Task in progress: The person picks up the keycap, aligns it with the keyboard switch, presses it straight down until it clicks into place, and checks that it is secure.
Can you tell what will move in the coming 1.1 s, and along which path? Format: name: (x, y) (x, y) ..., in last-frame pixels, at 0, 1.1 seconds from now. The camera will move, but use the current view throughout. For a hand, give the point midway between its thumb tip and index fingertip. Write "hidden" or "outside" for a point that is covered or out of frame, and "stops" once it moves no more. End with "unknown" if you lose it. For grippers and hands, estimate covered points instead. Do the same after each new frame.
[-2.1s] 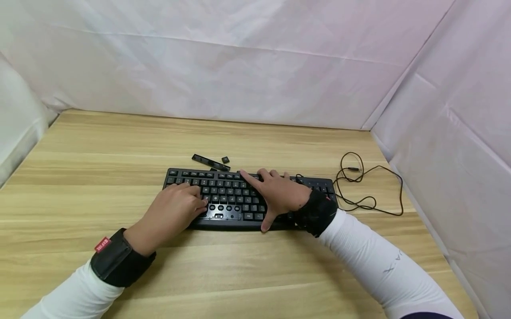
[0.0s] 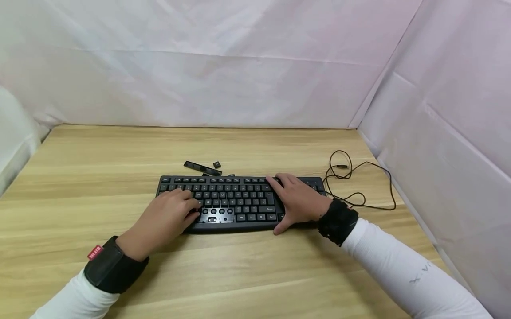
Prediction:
left hand: (197, 213) (217, 165)

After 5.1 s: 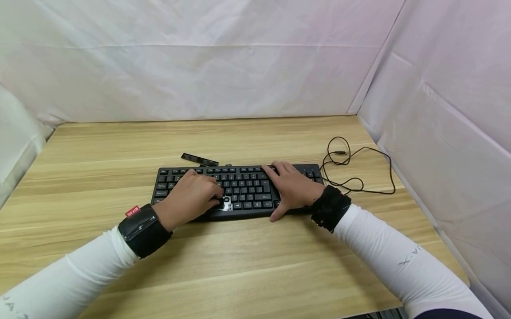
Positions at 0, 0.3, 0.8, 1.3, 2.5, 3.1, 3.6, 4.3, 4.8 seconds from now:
small black keycap: (219, 198) (220, 198) (218, 199) (199, 199) (203, 196) (198, 199) (198, 199) (211, 195) (213, 198)
left hand: (219, 203) (216, 204) (217, 202) (198, 202) (193, 201) (194, 203) (194, 204) (209, 198) (210, 202)

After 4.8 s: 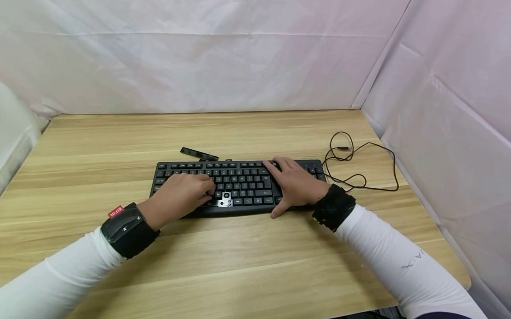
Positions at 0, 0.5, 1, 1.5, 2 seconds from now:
left hand: (210, 199) (208, 200) (200, 201) (209, 171) (213, 155)

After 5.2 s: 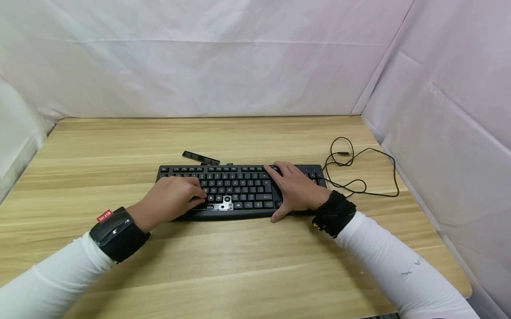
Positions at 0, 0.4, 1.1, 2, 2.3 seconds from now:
left hand: (203, 203) (201, 204) (196, 210) (204, 184) (202, 166)

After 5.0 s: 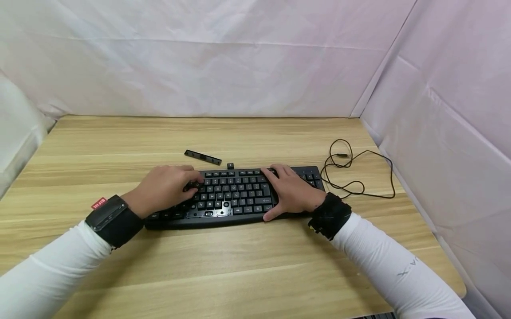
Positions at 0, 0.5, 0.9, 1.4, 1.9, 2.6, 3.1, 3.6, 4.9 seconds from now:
small black keycap: (196, 185) (195, 185) (197, 183) (197, 187) (194, 200) (193, 204) stops
left hand: (197, 188) (196, 188) (199, 187) (196, 190) (193, 204) (191, 209) (192, 209) (193, 210) (222, 166)

